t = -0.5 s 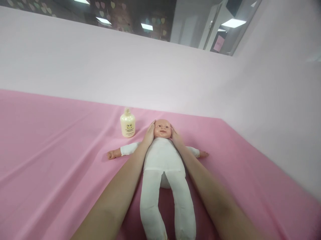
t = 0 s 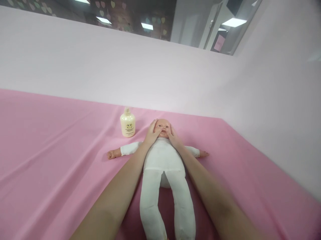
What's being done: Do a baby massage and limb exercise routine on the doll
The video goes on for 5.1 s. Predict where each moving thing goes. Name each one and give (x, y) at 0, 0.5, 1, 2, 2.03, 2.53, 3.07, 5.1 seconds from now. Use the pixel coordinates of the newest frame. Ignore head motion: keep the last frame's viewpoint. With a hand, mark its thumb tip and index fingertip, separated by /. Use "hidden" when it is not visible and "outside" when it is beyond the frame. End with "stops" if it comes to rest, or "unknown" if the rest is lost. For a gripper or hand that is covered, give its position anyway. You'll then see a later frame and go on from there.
left hand: (161, 127)/(158, 119) (153, 124)/(156, 121) (162, 129)/(159, 120) (159, 127)/(159, 120) (159, 127)/(159, 120) (160, 128)/(158, 120) (160, 136)/(157, 120) unknown
right hand: (166, 128)/(169, 122) (173, 126)/(168, 122) (166, 130)/(169, 123) (168, 129)/(171, 123) (166, 130)/(171, 123) (165, 135)/(171, 123) (167, 135)/(171, 124) (154, 149)/(147, 143)

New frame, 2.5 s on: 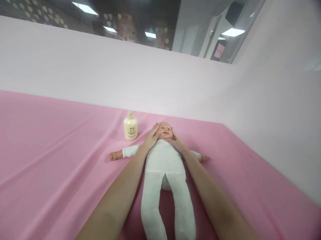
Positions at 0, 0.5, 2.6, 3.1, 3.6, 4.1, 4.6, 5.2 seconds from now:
left hand: (161, 132)/(159, 124) (161, 139)/(158, 124) unknown
right hand: (166, 139)/(172, 127) (168, 139)/(172, 127) (155, 152)/(149, 146) (163, 156)/(160, 145) (155, 172)/(150, 169) (169, 158)/(170, 146) (163, 154)/(162, 144) (164, 179)/(162, 163)

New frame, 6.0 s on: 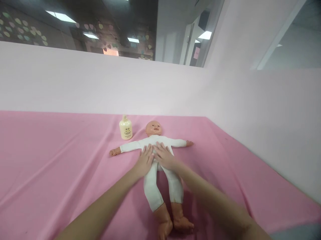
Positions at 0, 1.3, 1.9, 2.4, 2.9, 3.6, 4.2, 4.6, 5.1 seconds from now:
left hand: (151, 153)/(150, 146) (144, 145)/(149, 138) unknown
right hand: (156, 154)/(155, 145) (170, 143)/(165, 138) (179, 137)/(183, 134) (174, 141)/(173, 131) (176, 137)/(179, 133) (170, 141)/(170, 135) (174, 136)/(173, 136) (174, 137)/(174, 134) (170, 144)/(166, 137)

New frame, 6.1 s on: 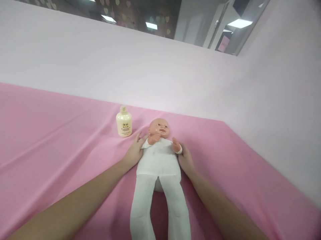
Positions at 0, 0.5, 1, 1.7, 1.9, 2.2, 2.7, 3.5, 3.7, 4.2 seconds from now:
left hand: (143, 148)/(148, 134) (144, 140)/(139, 133) (141, 139)/(137, 129) (142, 139)/(139, 132) (140, 137)/(135, 131) (143, 141)/(139, 134) (145, 146)/(149, 137) (145, 144)/(147, 137) (144, 148)/(151, 138) (144, 141)/(141, 133)
right hand: (176, 151)/(174, 142) (181, 145)/(181, 143) (182, 145)/(183, 139) unknown

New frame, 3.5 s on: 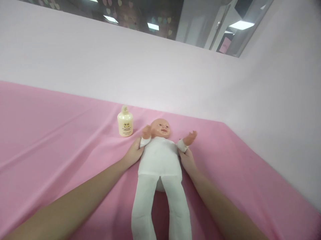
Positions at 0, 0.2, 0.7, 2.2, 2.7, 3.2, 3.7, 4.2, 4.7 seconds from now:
left hand: (146, 144)/(148, 137) (145, 148)/(152, 138) (145, 141)/(142, 133) (139, 137)/(135, 130) (142, 148)/(151, 138) (141, 137)/(136, 130) (143, 140)/(140, 132) (145, 144)/(147, 136) (140, 137)/(138, 131)
right hand: (178, 148)/(176, 143) (176, 151)/(174, 140) (179, 146)/(178, 144) (183, 148)/(183, 143) (177, 152)/(173, 143) (183, 147)/(186, 141) (183, 143)/(188, 137) (177, 147)/(177, 141) (182, 145)/(182, 141)

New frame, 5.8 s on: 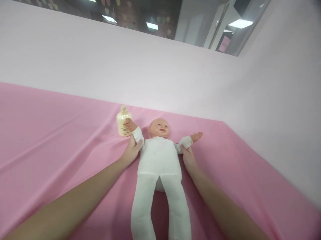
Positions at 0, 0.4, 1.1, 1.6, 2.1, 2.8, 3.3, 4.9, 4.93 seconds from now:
left hand: (143, 139)/(140, 132) (146, 144)/(149, 135) (146, 142)/(145, 133) (144, 146)/(148, 134) (143, 143)/(143, 131) (143, 142)/(140, 135) (143, 142)/(144, 134) (145, 146)/(142, 143) (144, 145)/(142, 142)

